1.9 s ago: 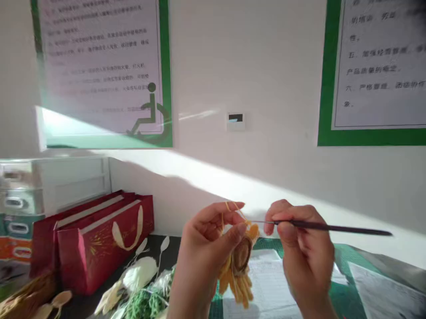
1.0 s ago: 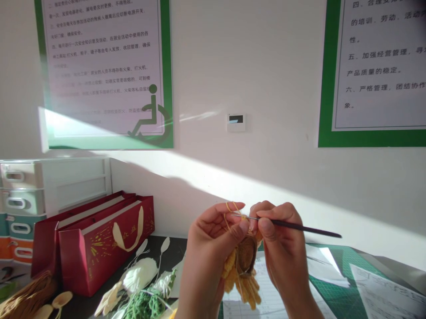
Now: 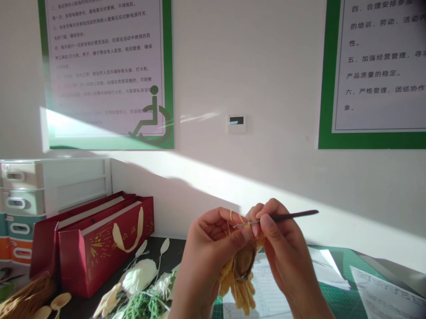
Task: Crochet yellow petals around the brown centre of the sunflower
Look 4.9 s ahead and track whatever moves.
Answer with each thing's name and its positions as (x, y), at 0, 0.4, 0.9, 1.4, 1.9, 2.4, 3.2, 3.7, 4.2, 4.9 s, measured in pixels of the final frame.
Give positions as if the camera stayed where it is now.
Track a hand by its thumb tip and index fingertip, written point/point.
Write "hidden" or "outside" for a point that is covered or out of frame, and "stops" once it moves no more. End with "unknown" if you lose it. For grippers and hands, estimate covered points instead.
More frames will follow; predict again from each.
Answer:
crocheted yellow sunflower with brown centre: (242, 263) (243, 262) (245, 261) (245, 261) (245, 260) (244, 263) (243, 256) (242, 254) (250, 268) (242, 263)
dark-handled crochet hook: (278, 219) (283, 215) (300, 214) (325, 241) (318, 270) (281, 266) (276, 215) (283, 224) (308, 243) (284, 217)
left hand: (255, 227)/(243, 225) (256, 226)/(236, 196) (253, 227)/(241, 204) (253, 226)/(241, 204) (252, 226)/(239, 203) (253, 226)/(240, 201) (250, 224)/(240, 202) (253, 222)/(240, 201) (257, 233)/(248, 202) (256, 232)/(246, 209)
right hand: (263, 214)/(263, 226) (266, 216)/(264, 217) (281, 216)/(275, 218) (277, 231)/(271, 232) (268, 236)/(264, 240) (257, 232)/(254, 243) (264, 207)/(265, 226) (260, 217)/(262, 223) (274, 233)/(270, 235) (267, 218)/(264, 220)

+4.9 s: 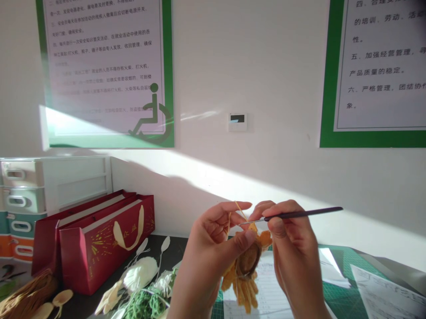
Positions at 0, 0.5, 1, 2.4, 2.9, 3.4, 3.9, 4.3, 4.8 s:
crocheted yellow sunflower with brown centre: (246, 262) (250, 257) (250, 257) (249, 249) (246, 249) (254, 258) (248, 262) (251, 256) (250, 251)
dark-handled crochet hook: (290, 215) (301, 211) (328, 233) (286, 208) (277, 210) (293, 289) (297, 211) (288, 221) (298, 210)
left hand: (260, 230)/(249, 207) (256, 226)/(247, 209) (255, 227)/(246, 209) (252, 220)/(244, 214) (251, 216)/(243, 204) (260, 223)/(246, 200) (255, 232)/(250, 216) (258, 223)/(248, 205) (256, 224)/(248, 216)
right hand: (272, 216)/(268, 218) (283, 213)/(279, 214) (281, 224)/(278, 227) (276, 203)/(269, 216) (265, 205)/(264, 220) (262, 228)/(257, 240) (288, 209)/(281, 219) (262, 217)/(262, 219) (279, 213)/(275, 214)

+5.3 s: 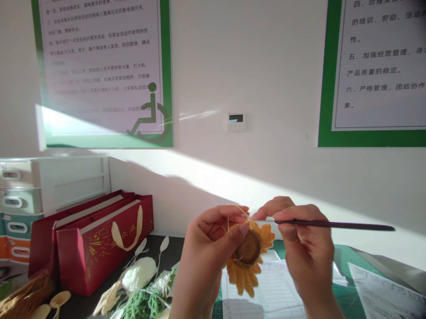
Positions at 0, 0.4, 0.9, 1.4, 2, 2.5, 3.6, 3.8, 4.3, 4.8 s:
crocheted yellow sunflower with brown centre: (248, 250) (248, 251) (247, 250) (244, 249) (236, 245) (242, 244) (239, 249) (241, 248) (245, 249) (246, 251)
dark-handled crochet hook: (319, 224) (323, 263) (289, 262) (312, 223) (273, 209) (316, 264) (276, 213) (279, 215) (278, 213) (276, 212)
left hand: (254, 225)/(246, 215) (255, 226)/(248, 215) (252, 219)/(245, 203) (251, 219)/(242, 209) (246, 217)/(239, 211) (248, 220)/(243, 208) (243, 213)/(244, 204) (248, 216)/(243, 206) (256, 222)/(246, 210) (256, 225)/(244, 210)
right hand: (280, 220)/(278, 222) (274, 233)/(267, 235) (258, 230)/(258, 239) (283, 216)/(278, 218) (264, 202)/(262, 223) (265, 235)/(262, 235) (264, 205)/(263, 225) (267, 206)/(266, 226) (269, 205)/(267, 224) (267, 203)/(263, 223)

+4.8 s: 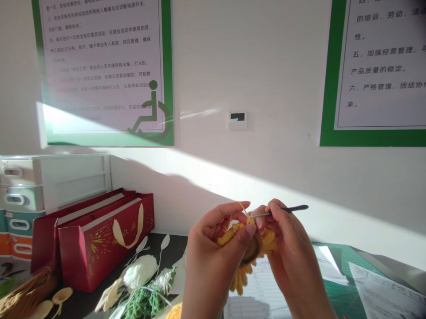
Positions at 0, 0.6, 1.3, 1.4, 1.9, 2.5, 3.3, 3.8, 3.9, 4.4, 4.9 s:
crocheted yellow sunflower with brown centre: (250, 250) (250, 249) (252, 250) (254, 246) (232, 237) (251, 249) (248, 250) (252, 253) (252, 255) (252, 251) (250, 252)
dark-handled crochet hook: (280, 211) (332, 240) (335, 264) (332, 268) (304, 271) (296, 274) (296, 223) (310, 212) (315, 210) (341, 235) (297, 248)
left hand: (260, 223)/(246, 209) (260, 225)/(249, 210) (262, 223)/(252, 211) (258, 223)/(253, 215) (254, 219)/(249, 213) (256, 214)/(237, 195) (257, 219)/(245, 204) (264, 223)/(250, 206) (264, 223)/(250, 208) (261, 224)/(250, 211) (263, 221)/(245, 200)
right hand: (270, 202)/(266, 222) (287, 219)/(284, 229) (281, 236)/(288, 239) (278, 236)/(285, 239) (269, 240)/(268, 244) (270, 242)/(266, 244) (276, 214)/(274, 221) (289, 212)/(285, 212) (294, 213)/(289, 214) (285, 225)/(283, 228) (257, 226)/(260, 230)

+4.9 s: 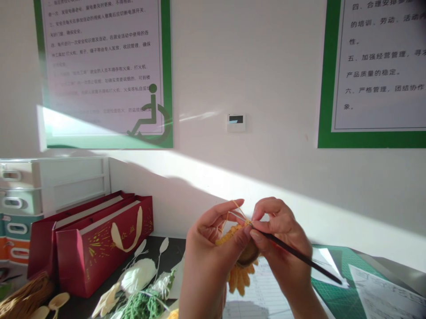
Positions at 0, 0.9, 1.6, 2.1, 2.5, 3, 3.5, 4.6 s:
crocheted yellow sunflower with brown centre: (246, 253) (244, 255) (245, 256) (245, 261) (246, 266) (246, 254) stops
dark-handled crochet hook: (290, 250) (282, 213) (297, 266) (287, 283) (309, 217) (289, 221) (299, 212) (322, 267)
left hand: (258, 224)/(241, 204) (255, 226)/(246, 212) (257, 228)/(248, 207) (261, 233)/(252, 210) (255, 236)/(250, 217) (258, 226)/(247, 211) (259, 231)/(249, 219) (262, 229)/(250, 217)
right hand: (252, 228)/(255, 232) (272, 208)/(269, 224) (260, 232)/(258, 235) (256, 235)/(253, 244) (293, 217)/(287, 220) (263, 217)/(262, 219) (282, 217)/(277, 218) (264, 236)/(262, 239)

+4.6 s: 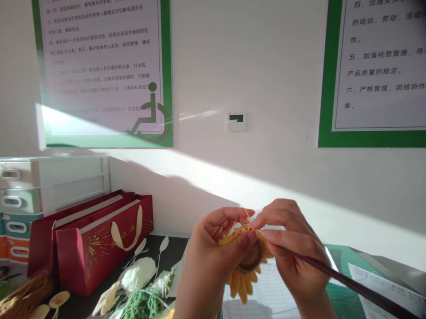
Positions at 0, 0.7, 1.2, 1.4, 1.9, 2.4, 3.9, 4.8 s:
crocheted yellow sunflower with brown centre: (249, 256) (243, 254) (245, 250) (247, 249) (245, 250) (243, 256) (249, 250) (237, 238)
dark-handled crochet hook: (326, 269) (282, 269) (280, 209) (276, 207) (280, 216) (284, 277) (296, 210) (330, 233)
left hand: (264, 229)/(251, 217) (256, 220)/(244, 203) (255, 224)/(248, 213) (257, 228)/(250, 205) (256, 223)/(244, 208) (261, 232)/(253, 216) (259, 233)/(251, 224) (256, 228)/(257, 221)
right hand: (265, 236)/(265, 239) (255, 232)/(250, 226) (274, 204)/(269, 218) (270, 202)/(264, 214) (263, 211)/(263, 222) (261, 232)/(255, 244) (279, 213)/(274, 213) (283, 227)/(281, 228)

